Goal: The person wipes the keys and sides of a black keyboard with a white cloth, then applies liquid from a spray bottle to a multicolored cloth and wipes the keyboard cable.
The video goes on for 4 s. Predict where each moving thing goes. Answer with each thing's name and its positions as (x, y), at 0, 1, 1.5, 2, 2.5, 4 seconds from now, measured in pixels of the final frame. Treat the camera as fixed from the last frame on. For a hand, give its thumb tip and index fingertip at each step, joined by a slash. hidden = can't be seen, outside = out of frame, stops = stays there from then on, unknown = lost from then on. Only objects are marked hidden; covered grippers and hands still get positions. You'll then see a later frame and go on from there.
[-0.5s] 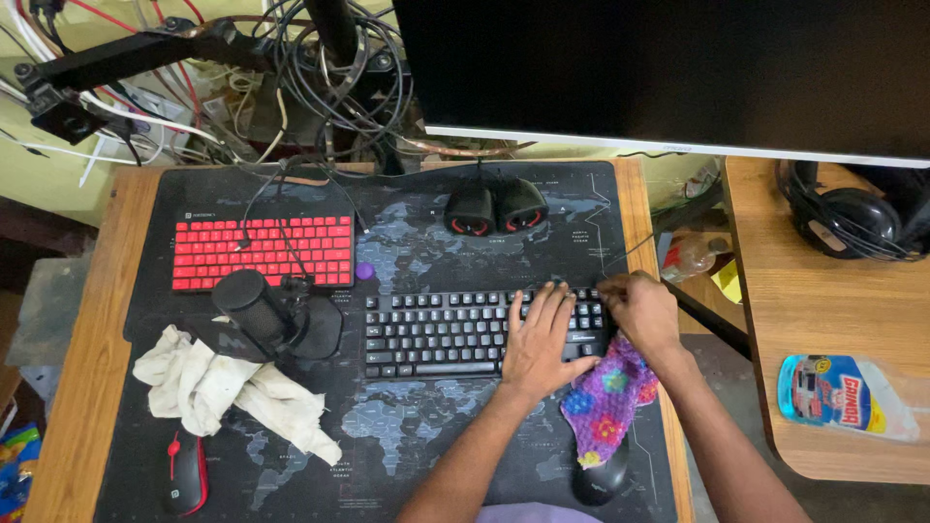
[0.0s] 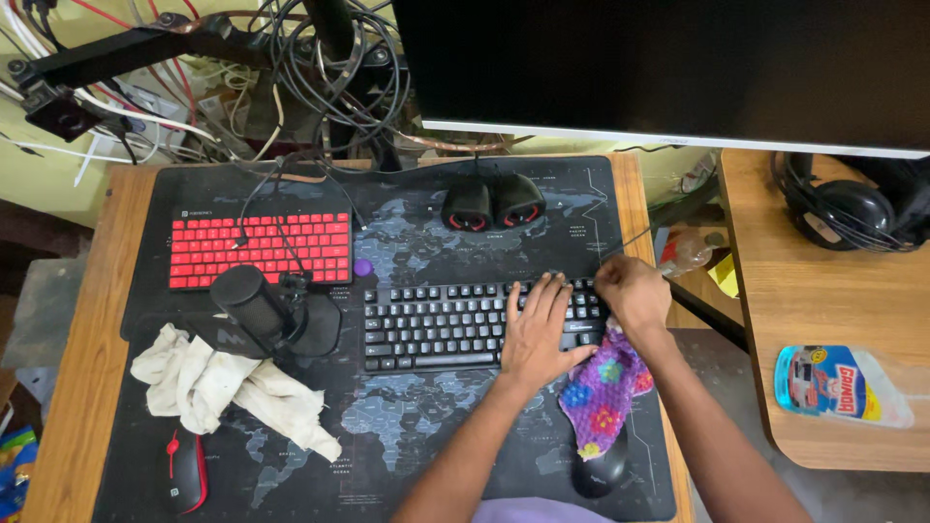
right hand: (599, 281)/(603, 276) (606, 297)/(606, 287) (626, 314)/(625, 304) (608, 310)/(606, 295) (638, 298)/(637, 289) (619, 297)/(622, 289)

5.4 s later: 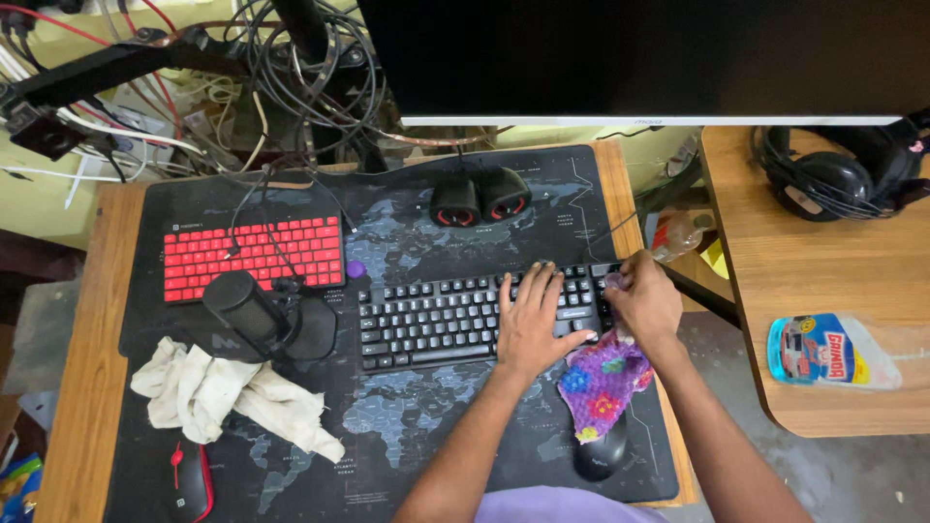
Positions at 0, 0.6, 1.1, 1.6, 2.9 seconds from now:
right hand: (613, 285)/(630, 269) (642, 278)/(640, 264) (606, 282)/(619, 275) (613, 291)/(624, 278) (626, 281)/(634, 271)

